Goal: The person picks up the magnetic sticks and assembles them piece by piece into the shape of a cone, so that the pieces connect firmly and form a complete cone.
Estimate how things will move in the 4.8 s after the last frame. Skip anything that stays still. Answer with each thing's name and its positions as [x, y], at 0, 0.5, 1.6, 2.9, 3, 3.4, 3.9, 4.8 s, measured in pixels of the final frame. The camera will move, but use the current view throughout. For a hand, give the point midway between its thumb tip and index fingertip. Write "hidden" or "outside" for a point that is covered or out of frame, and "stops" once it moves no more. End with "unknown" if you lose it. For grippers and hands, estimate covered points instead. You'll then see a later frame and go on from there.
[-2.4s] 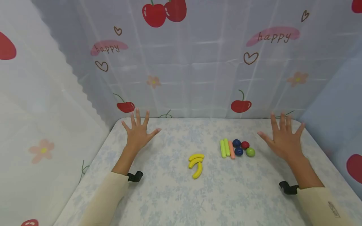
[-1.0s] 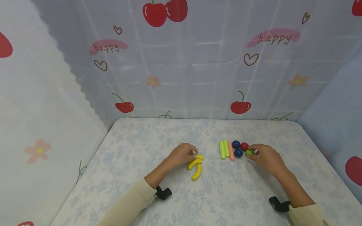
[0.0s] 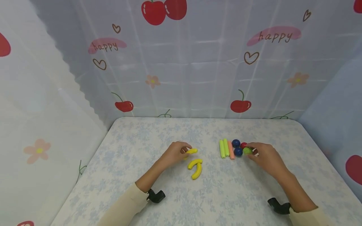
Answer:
yellow curved magnetic stick: [191, 151] [187, 156] [190, 160] [181, 164] [181, 164] [180, 165] [181, 165] [184, 168]
yellow curved magnetic stick: [194, 163] [194, 163] [194, 163] [194, 163] [194, 163] [192, 162] [196, 156] [200, 150]
green magnetic ball: [247, 151] [233, 151] [201, 157] [188, 152] [187, 151] [186, 151] [187, 151] [190, 154]
left hand: [193, 152] [190, 158] [193, 162] [187, 158] [186, 157] [185, 157] [185, 158] [189, 161]
right hand: [247, 153] [232, 153] [202, 158] [199, 157] [197, 158] [194, 162] [198, 157] [202, 152]

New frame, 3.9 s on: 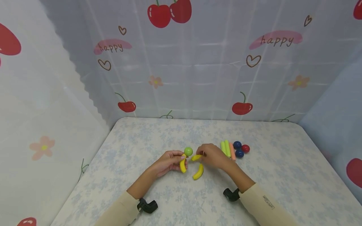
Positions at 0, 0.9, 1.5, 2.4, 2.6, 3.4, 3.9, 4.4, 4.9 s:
yellow curved magnetic stick: [183, 165] [186, 168] [184, 174] [182, 174] stops
yellow curved magnetic stick: [197, 157] [202, 150] [198, 153] [196, 153] [195, 152] stops
green magnetic ball: [188, 151] [192, 155] [189, 159] [185, 161] stops
red magnetic ball: [245, 149] [245, 149] [245, 149] hidden hidden [245, 145] [234, 142] [213, 151] [205, 154]
right hand: [200, 158] [204, 152] [200, 154] [222, 139] [236, 137] [244, 148] [234, 141] [213, 151] [205, 155]

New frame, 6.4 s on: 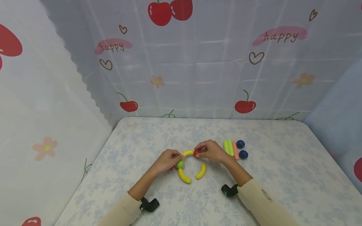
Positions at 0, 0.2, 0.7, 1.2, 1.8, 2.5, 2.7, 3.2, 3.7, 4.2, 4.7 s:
yellow curved magnetic stick: [183, 177] [183, 177] [183, 177] [184, 178] [187, 180] [197, 184] [197, 184] [197, 184] [195, 184] [200, 185] [208, 182]
yellow curved magnetic stick: [188, 153] [188, 153] [187, 154] [187, 154] [188, 155] [188, 161] [187, 161] [187, 161] [187, 162] [183, 168] [185, 175]
yellow curved magnetic stick: [203, 172] [203, 172] [203, 172] [202, 172] [206, 164] [207, 161] [208, 161] [206, 159] [208, 160] [201, 157] [196, 158]
green magnetic ball: [180, 164] [180, 165] [180, 165] [180, 165] [182, 168] [188, 174] [188, 174] [187, 174] [187, 174] [189, 179] [196, 183]
red magnetic ball: [197, 153] [197, 153] [197, 154] [197, 153] [198, 155] [196, 156] [196, 156] [196, 155] [196, 156] [189, 158] [185, 162]
left hand: [186, 158] [185, 158] [185, 158] [185, 158] [185, 162] [186, 168] [184, 166] [196, 148] [205, 155] [198, 156] [194, 158]
right hand: [197, 153] [197, 153] [206, 165] [205, 171] [208, 163] [206, 159] [206, 158] [206, 174] [201, 186] [206, 182] [211, 175]

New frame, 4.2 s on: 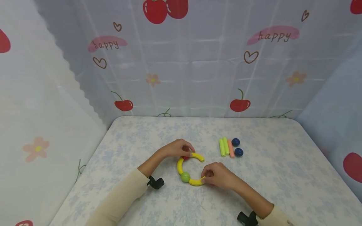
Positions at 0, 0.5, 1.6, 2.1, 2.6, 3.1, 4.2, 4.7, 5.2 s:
yellow curved magnetic stick: [197, 183] [205, 180] [209, 169] [207, 167] stops
yellow curved magnetic stick: [180, 166] [182, 173] [193, 183] stops
yellow curved magnetic stick: [197, 156] [193, 156] [189, 162] stops
green magnetic ball: [186, 178] [193, 181] [206, 179] stops
red magnetic ball: [186, 156] [182, 161] [183, 173] [184, 177] stops
dark blue magnetic ball: [239, 152] [239, 152] [239, 152] [239, 152] [239, 152] [238, 152] [230, 148] [208, 152] [198, 155]
left hand: [195, 154] [190, 156] [189, 164] stops
right hand: [203, 180] [208, 173] [205, 160] [202, 160] [212, 150] [235, 146] [229, 149] [208, 151] [199, 155]

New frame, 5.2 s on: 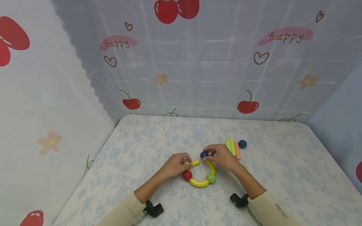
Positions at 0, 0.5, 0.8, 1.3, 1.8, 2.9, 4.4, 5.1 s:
pink straight magnetic stick: [237, 150] [237, 150] [237, 150] [237, 150] [237, 150] hidden [237, 145] [221, 138]
right hand: [204, 155] [204, 158] [203, 160] [213, 167] [212, 165] [231, 149] [241, 151] [221, 144]

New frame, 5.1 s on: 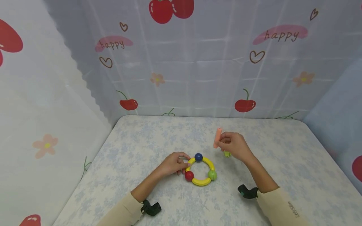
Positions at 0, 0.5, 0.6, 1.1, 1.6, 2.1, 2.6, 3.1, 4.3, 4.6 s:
yellow curved magnetic stick: [210, 163] [210, 163] [210, 163] [210, 163] [210, 165] [213, 173] [210, 184] [202, 188] [198, 188] [198, 188]
yellow curved magnetic stick: [201, 183] [201, 183] [201, 183] [201, 183] [200, 183] [194, 183] [189, 177] [188, 170] [192, 166] [193, 165]
yellow curved magnetic stick: [191, 162] [191, 162] [191, 162] [191, 162] [190, 164] [195, 162] [203, 163] [209, 167] stops
green magnetic ball: [212, 175] [212, 175] [212, 175] [212, 175] [212, 177] [208, 184] [198, 187] [191, 182] [188, 177] [188, 177]
red magnetic ball: [189, 176] [189, 176] [189, 176] [189, 176] [189, 176] [187, 171] [191, 165] [197, 161] [203, 162] [203, 162]
dark blue magnetic ball: [199, 157] [199, 157] [199, 157] [199, 157] [199, 158] [206, 162] [213, 170] [213, 179] [211, 184] [211, 184]
pink straight magnetic stick: [218, 137] [203, 146] [202, 146] [200, 148] [200, 148] [209, 153] [216, 162] [217, 172] [214, 178] [214, 178]
right hand: [218, 143] [204, 150] [202, 151] [200, 153] [203, 157] [212, 161] [219, 169] [220, 178] [228, 150] [232, 143]

